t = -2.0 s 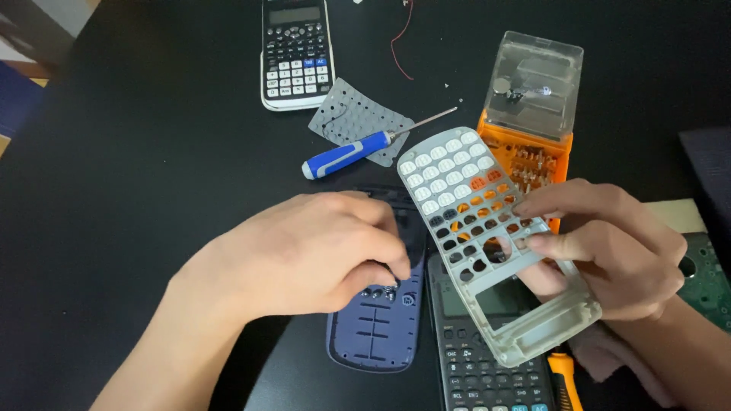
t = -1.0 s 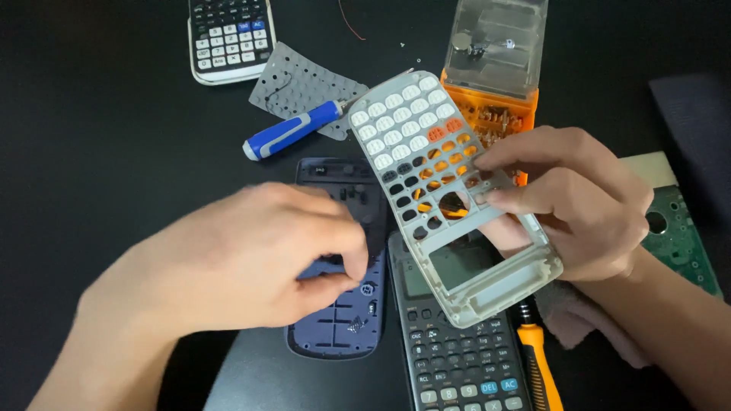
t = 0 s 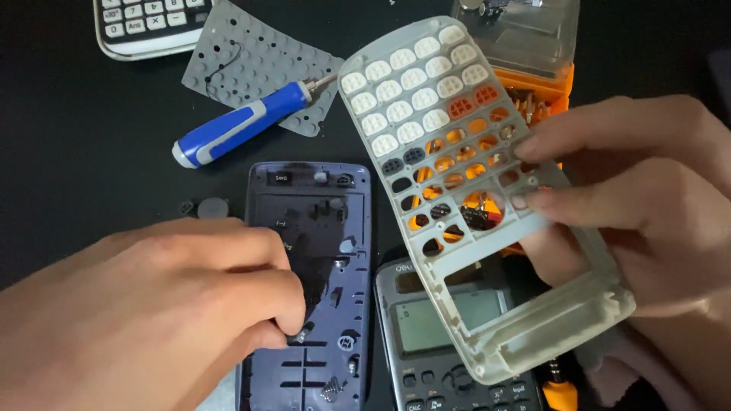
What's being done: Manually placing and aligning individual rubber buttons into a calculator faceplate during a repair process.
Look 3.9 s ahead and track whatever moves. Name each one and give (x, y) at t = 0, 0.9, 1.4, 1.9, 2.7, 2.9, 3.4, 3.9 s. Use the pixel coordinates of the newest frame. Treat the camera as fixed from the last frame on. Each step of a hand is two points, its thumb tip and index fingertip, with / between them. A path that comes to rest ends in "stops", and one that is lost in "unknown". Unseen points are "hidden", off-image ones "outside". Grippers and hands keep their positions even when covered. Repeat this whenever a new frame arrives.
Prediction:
gray calculator faceplate: (480, 203) (480, 205) (480, 209) (481, 213) (479, 211) (478, 211) (477, 212) (485, 267)
left hand: (268, 327)/(272, 346) (290, 301)/(291, 309) (282, 295)/(298, 305) outside (280, 319)/(305, 326) (334, 319)/(344, 293) unknown
right hand: (525, 218)/(548, 200) (523, 224)/(539, 213) (513, 240)/(539, 211) (532, 237)/(538, 220) (524, 221)/(537, 217) (518, 218)/(535, 215) (521, 218)/(534, 217) (521, 276)/(536, 271)

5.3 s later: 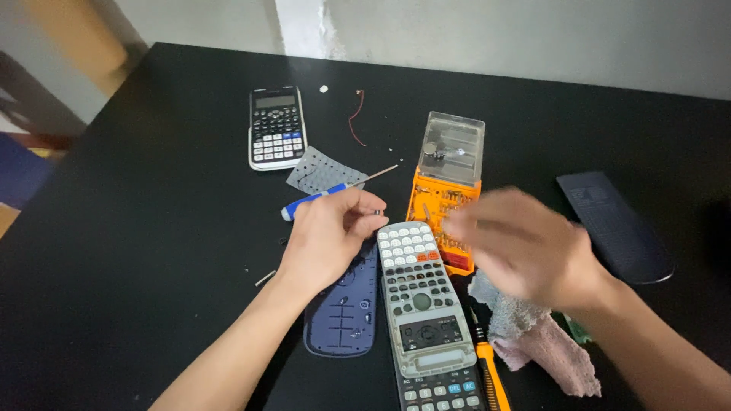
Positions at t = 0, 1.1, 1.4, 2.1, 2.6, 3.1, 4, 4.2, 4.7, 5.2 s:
small black calculator button: (378, 212) (399, 217) (408, 220) (387, 263) (396, 252) (394, 242) (418, 239) (462, 194) (452, 168) (440, 187)
small black calculator button: hidden hidden hidden hidden (346, 260) (350, 258) (315, 299) (318, 315) stops
left hand: (381, 221)/(380, 208) (332, 256)/(336, 263) (340, 264)/(348, 267) (358, 267)/(364, 245) (361, 282)/(354, 264) (370, 282)/(355, 268) (312, 314)/(321, 305) (300, 265)/(314, 261) (319, 256)/(325, 247) (313, 264)/(334, 263)
right hand: (456, 238)/(447, 250) (365, 258)/(373, 265) (414, 226)/(409, 214) (386, 276)/(375, 257) (398, 249)/(392, 251) (402, 233)/(389, 246) (423, 250)/(415, 238) (464, 211)/(457, 193) (457, 176)/(445, 162) (445, 202)/(432, 182)

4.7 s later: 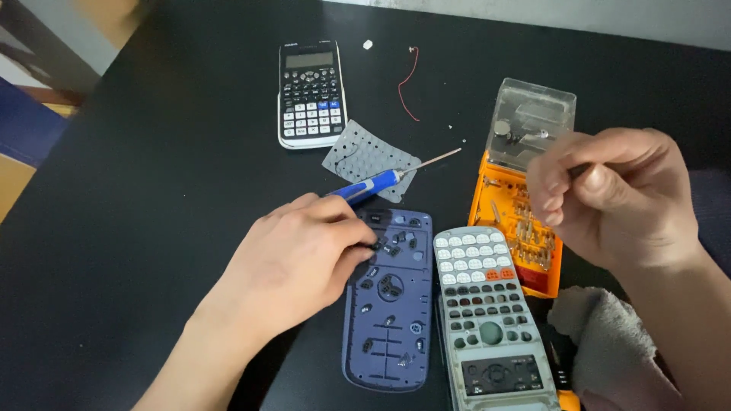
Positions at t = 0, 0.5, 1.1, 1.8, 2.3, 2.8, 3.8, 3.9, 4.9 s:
small black calculator button: (579, 171) (565, 203) (522, 281) (522, 227) (513, 173) (491, 246) (527, 189) (517, 197) (475, 300)
small black calculator button: (419, 345) (419, 345) (419, 345) (419, 345) (419, 345) (419, 345) hidden hidden (460, 315)
left hand: (364, 256)/(370, 244) (357, 265)/(381, 266) (427, 301)/(425, 292) (376, 275)/(378, 258) (387, 256)/(395, 252) (415, 254)/(425, 253) (395, 334)/(406, 337) (400, 345)/(408, 343) (455, 321)/(451, 302)
right hand: (581, 183)/(571, 163) (569, 223)/(554, 195) (522, 311)/(514, 277) (528, 249)/(518, 219) (519, 179)/(503, 164) (489, 267)/(481, 238) (528, 205)/(531, 183) (521, 213)/(524, 191) (474, 324)/(476, 282)

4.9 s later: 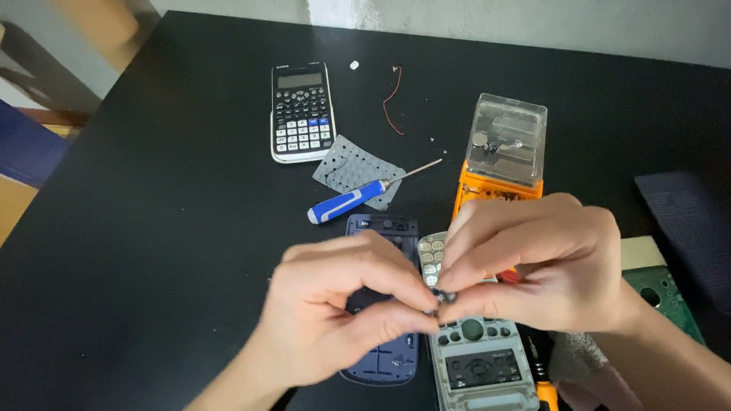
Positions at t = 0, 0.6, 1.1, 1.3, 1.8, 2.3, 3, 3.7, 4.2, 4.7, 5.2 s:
small black calculator button: (448, 297) (505, 223) (499, 221) (477, 249) (446, 285) (409, 275) (434, 236) (438, 279) (447, 290) (474, 295) (507, 286)
small black calculator button: hidden hidden hidden hidden hidden hidden hidden (421, 274) (435, 284) (432, 288) (429, 292)
small black calculator button: (434, 311) (386, 321) (386, 321) (386, 321) (386, 321) (386, 321) (386, 321) hidden hidden hidden hidden
left hand: (429, 316)/(425, 298) (353, 248)/(370, 241) (365, 253)/(370, 250) (391, 254)/(399, 255) (424, 278)/(431, 291) (356, 279)/(364, 282) (382, 284)/(366, 289) (410, 267)/(423, 277) (429, 286)/(441, 290) (414, 293)/(407, 293) (422, 308)/(428, 277)
right hand: (448, 319)/(448, 280) (508, 245)/(507, 206) (502, 244)/(500, 206) (468, 276)/(475, 240) (445, 296)/(450, 269) (410, 288)/(402, 267) (429, 250)/(430, 234) (423, 289)/(449, 273) (443, 301)/(455, 279) (462, 319)/(480, 286) (523, 310)/(499, 288)

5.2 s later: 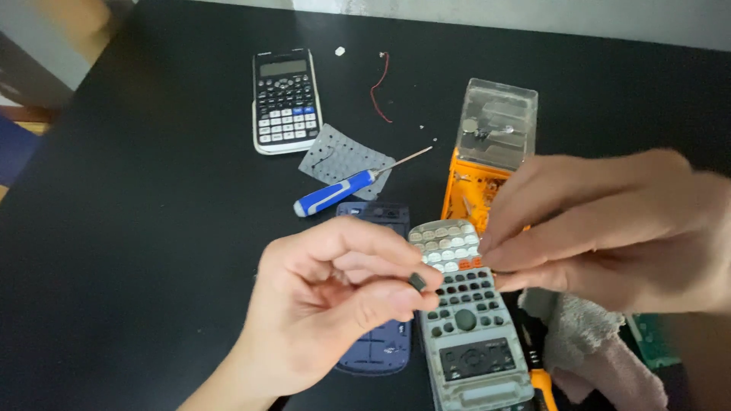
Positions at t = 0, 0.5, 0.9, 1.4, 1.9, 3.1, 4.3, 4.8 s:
small black calculator button: (498, 272) hidden hidden hidden hidden hidden (532, 295) (508, 302)
small black calculator button: (417, 281) (432, 282) (442, 282) (451, 283) hidden hidden (477, 318) (484, 311)
left hand: (410, 299)/(416, 266) (418, 272)/(432, 243) (441, 286)/(452, 273) (447, 292)/(452, 271) (441, 276)/(449, 267) (468, 360)/(453, 290) (475, 329)/(483, 303) (478, 328)/(483, 302)
right hand: (514, 296)/(490, 274) (488, 272)/(475, 252) (483, 284)/(478, 261) (483, 277)/(481, 258) (478, 277)/(474, 260) (485, 267)/(480, 254) (545, 296)/(522, 283) (518, 298)/(500, 290)

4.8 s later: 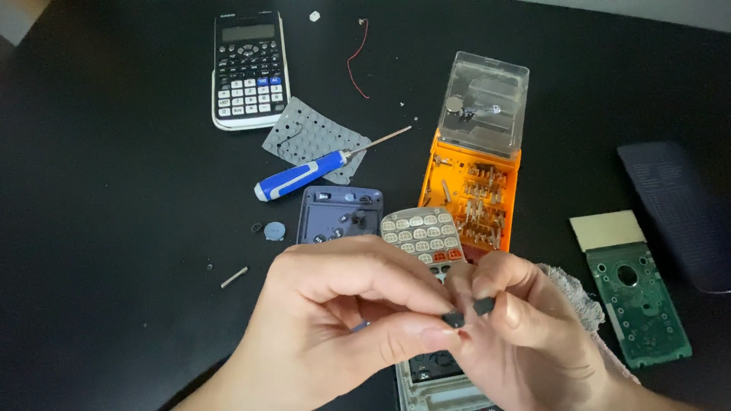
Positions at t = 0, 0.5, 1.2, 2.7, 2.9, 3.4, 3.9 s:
small black calculator button: (484, 305) (478, 305) (480, 333) (459, 314) (465, 310) (458, 314) (471, 302)
small black calculator button: (453, 320) (445, 310) (451, 336) (443, 310) hidden hidden hidden
left hand: (446, 340)/(453, 309) (439, 329)/(448, 305) (442, 349)/(452, 322) (450, 328)/(442, 308) (434, 299)/(446, 285) (434, 304)/(446, 264) (429, 321)/(433, 301)
right hand: (496, 300)/(477, 290) (493, 304)/(478, 285) (492, 339)/(501, 271) (465, 316)/(456, 299) (467, 320)/(464, 298) (466, 324)/(459, 301) (469, 316)/(475, 286)

